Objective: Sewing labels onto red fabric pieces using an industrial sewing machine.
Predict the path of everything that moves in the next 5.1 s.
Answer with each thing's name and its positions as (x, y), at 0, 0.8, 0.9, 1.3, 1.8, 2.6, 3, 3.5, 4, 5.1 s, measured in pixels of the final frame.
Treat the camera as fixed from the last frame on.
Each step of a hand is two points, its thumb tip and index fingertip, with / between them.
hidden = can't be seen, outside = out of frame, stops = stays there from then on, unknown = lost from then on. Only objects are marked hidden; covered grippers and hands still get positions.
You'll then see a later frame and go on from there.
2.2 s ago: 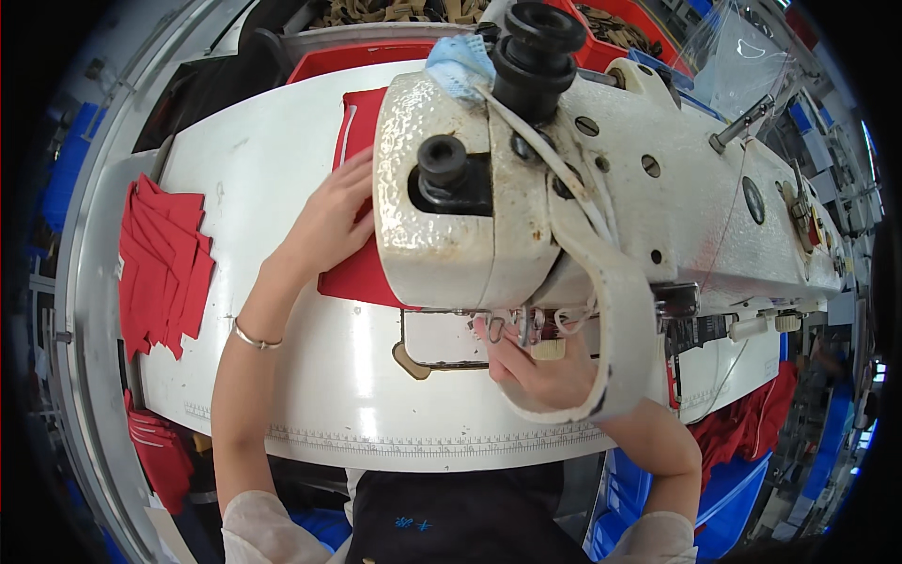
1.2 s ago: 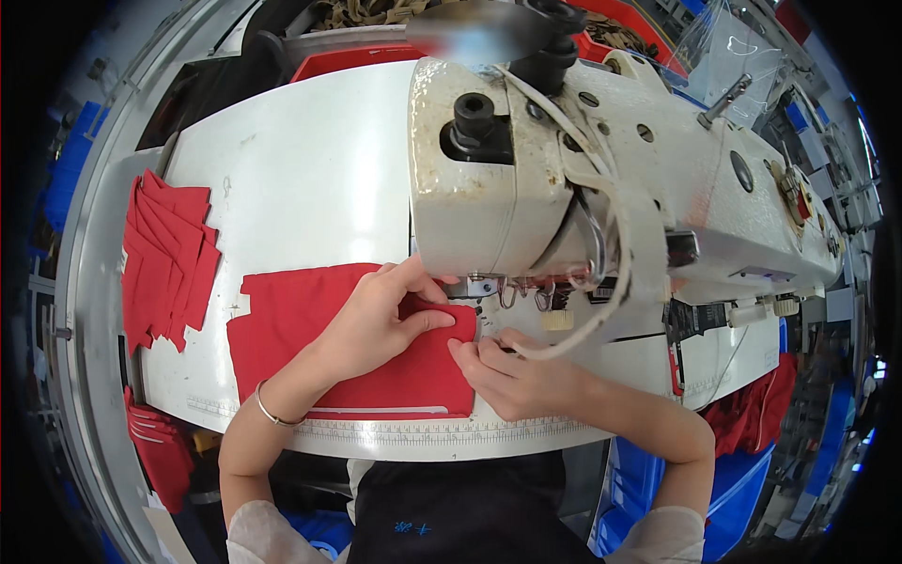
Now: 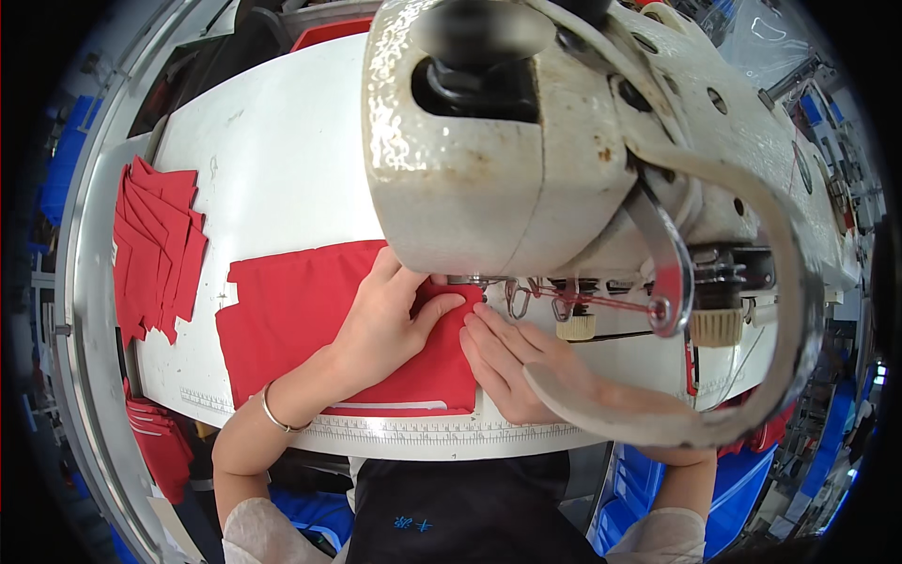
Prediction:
red fabric pouch with white trim: (342, 331) (346, 296) (344, 294) (345, 292) (351, 285) (356, 296) (358, 297) (336, 303) (288, 271) (281, 260)
left hand: (448, 308)/(446, 288) (435, 304)/(451, 290) (437, 301)/(452, 287) (429, 306)/(443, 291) (453, 369)/(445, 349) (438, 383)/(445, 366) (444, 397)/(438, 398) (455, 340)/(465, 312) (431, 291)/(447, 276) (406, 314)/(432, 295)
right hand: (502, 366)/(477, 334) (512, 318)/(494, 293) (511, 315)/(492, 292) (496, 336)/(469, 311) (487, 356)/(469, 344) (489, 355)/(483, 344) (513, 392)/(507, 382) (516, 390)/(507, 374) (502, 315)/(497, 307) (533, 325)/(532, 321)

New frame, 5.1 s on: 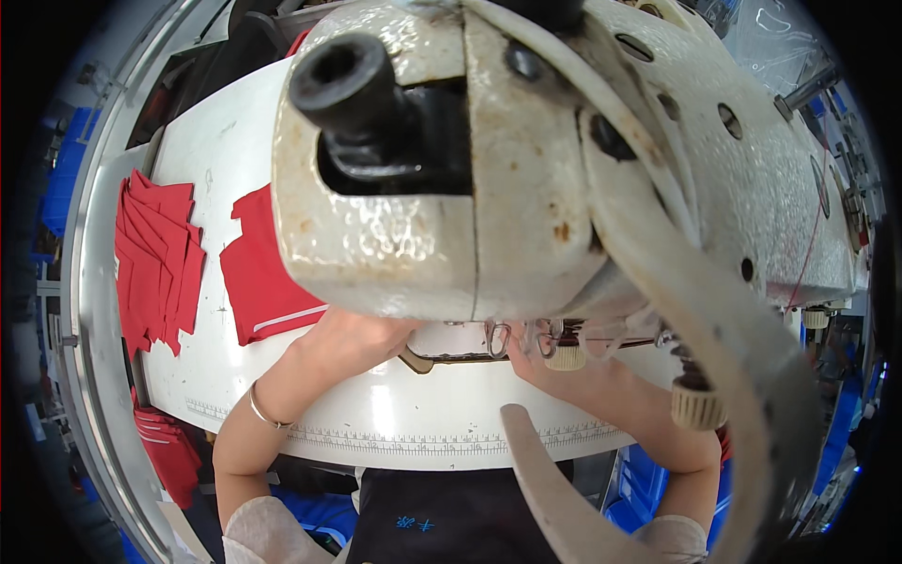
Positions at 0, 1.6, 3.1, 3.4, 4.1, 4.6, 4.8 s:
red fabric pouch with white trim: (275, 275) (312, 227) (307, 465) (364, 539) (359, 563) (279, 555) (188, 415)
left hand: (403, 326)/(428, 306) (404, 298)/(415, 276) (368, 467)/(348, 426) (360, 546)/(257, 486) (342, 533)/(335, 523) (245, 505)/(239, 494) (228, 340)/(232, 328)
right hand: (533, 335)/(531, 330) (511, 325)/(496, 300) (391, 480)/(396, 450) (395, 519)/(430, 525) (424, 546)/(420, 542) (336, 536)/(328, 539) (246, 428)/(228, 411)

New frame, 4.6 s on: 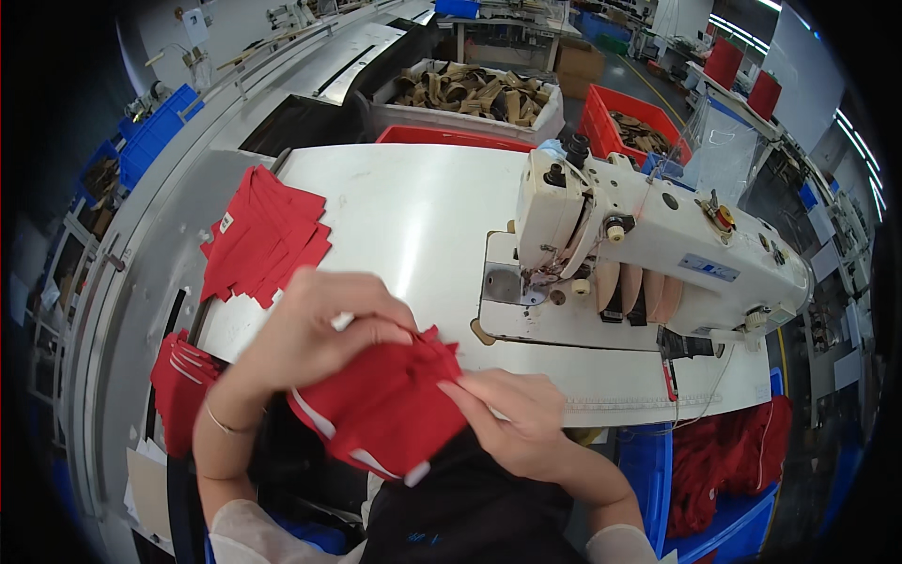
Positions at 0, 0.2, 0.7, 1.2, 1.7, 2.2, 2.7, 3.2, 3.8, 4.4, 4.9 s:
red fabric pouch with white trim: (383, 399) (335, 302) (438, 346) (456, 340) (454, 332) (470, 333) (446, 291) (437, 254) (450, 239) (428, 324) (446, 363)
left hand: (398, 331)/(405, 317) (398, 265)/(398, 263) (502, 324)/(500, 317) (503, 302)/(519, 288) unknown
right hand: (446, 380)/(451, 364) (387, 318)/(398, 290) (515, 387)/(506, 363) (525, 374)/(517, 353) (526, 363)/(512, 338) (532, 358)/(526, 338) (537, 355)/(529, 337) (540, 340)/(540, 321) (549, 335)/(544, 316) (479, 397)/(497, 326) (496, 343)/(494, 327)

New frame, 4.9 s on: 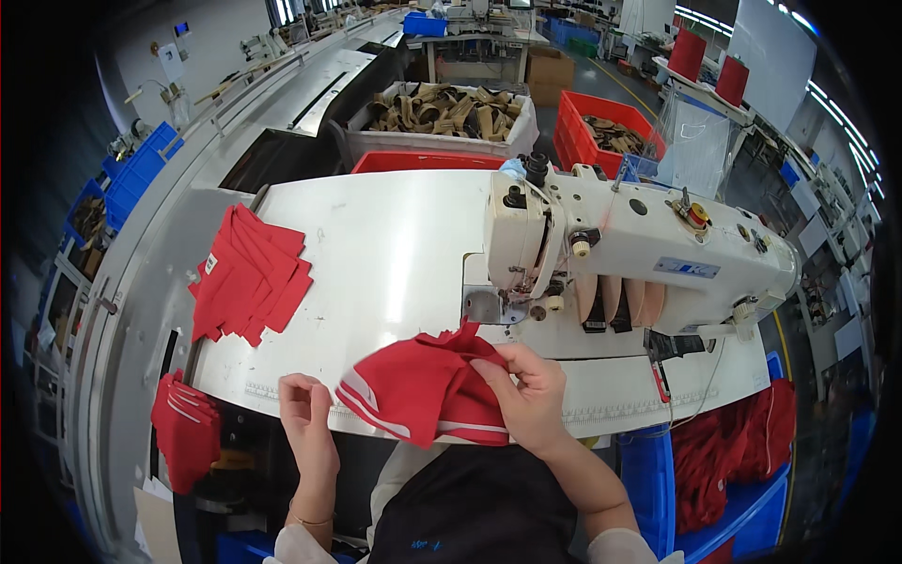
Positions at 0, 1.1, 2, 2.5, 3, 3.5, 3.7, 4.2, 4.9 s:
red fabric pouch with white trim: (430, 388) (460, 429) (460, 432) (462, 433) (462, 427) (397, 367) (428, 370) (438, 362) (443, 337)
left hand: (329, 384)/(319, 362) (445, 410)/(442, 392) (445, 418)/(441, 399) (445, 413)/(444, 398) (431, 411)/(436, 399) (465, 356)/(462, 358) (487, 356)/(484, 351) (481, 329)/(487, 313) (491, 299)/(498, 287)
right hand: (477, 364)/(474, 350) (496, 417)/(497, 390) (498, 429)/(513, 412) (506, 419)/(505, 372) (501, 429)/(499, 404) (460, 410)/(456, 381) (498, 420)/(486, 398) (506, 404)/(499, 383) (512, 372)/(501, 352)

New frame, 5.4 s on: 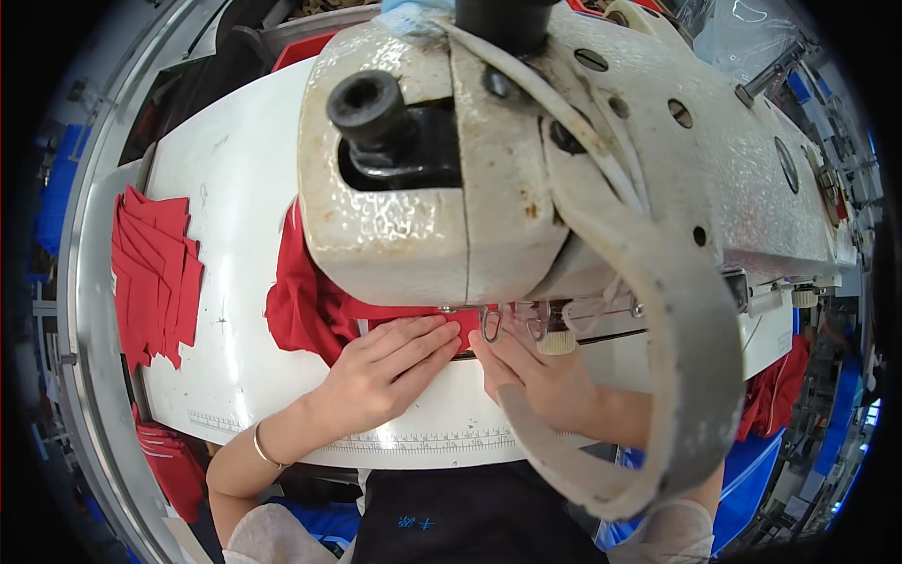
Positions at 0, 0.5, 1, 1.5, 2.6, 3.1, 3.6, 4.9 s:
red fabric pouch with white trim: (331, 303) (304, 248) (309, 209) (315, 228) (324, 501) (671, 477) (701, 405) hidden
left hand: (422, 373)/(445, 342) (415, 306)/(429, 291) (417, 293)/(427, 277) (318, 195)/(326, 183) (176, 431)/(150, 399) (473, 476)/(492, 452) (444, 481)/(453, 473) (337, 402)/(327, 352)
right hand: (514, 387)/(501, 368) (506, 330)/(506, 313) (497, 327)/(514, 331) (485, 367)/(488, 365) (389, 539)/(404, 519) (691, 502)/(709, 471) (665, 436)/(700, 411) (428, 450)/(402, 405)

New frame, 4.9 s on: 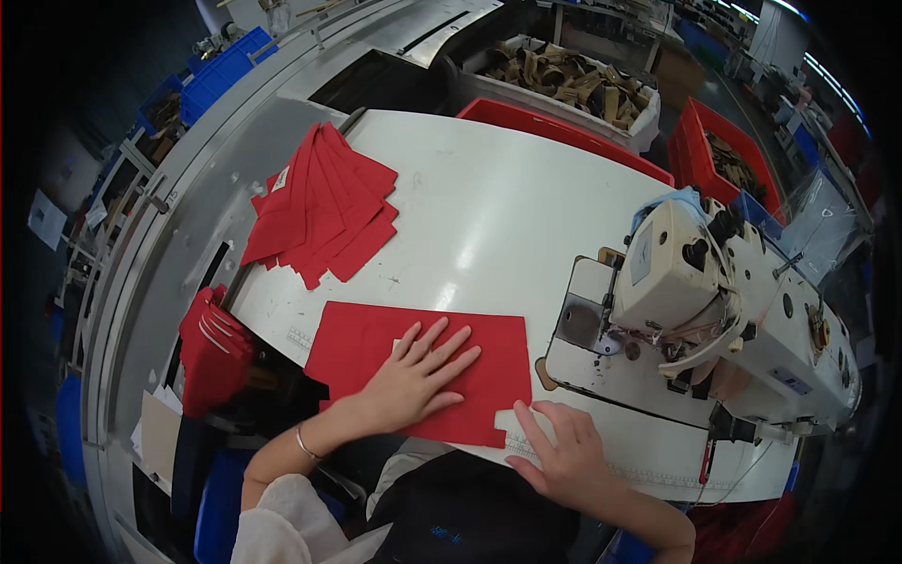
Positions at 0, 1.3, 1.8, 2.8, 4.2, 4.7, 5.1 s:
red fabric panel with logo label: (420, 369) (457, 372) stops
red fabric panel with white stripe: hidden (206, 345) (205, 347) (206, 347) (400, 406) (413, 473) (452, 386)
left hand: (456, 392)/(471, 350) (241, 364)/(224, 352) (245, 362)/(232, 352) (234, 351)/(223, 342) (444, 487)/(453, 462) (350, 400)/(348, 391) (414, 312)/(403, 306)
right hand: (513, 457)/(523, 409) (555, 443)/(552, 420) (554, 442)/(549, 422) (555, 444)/(550, 427) (438, 409)/(425, 395) (524, 457)/(515, 445) (534, 364)/(552, 363)

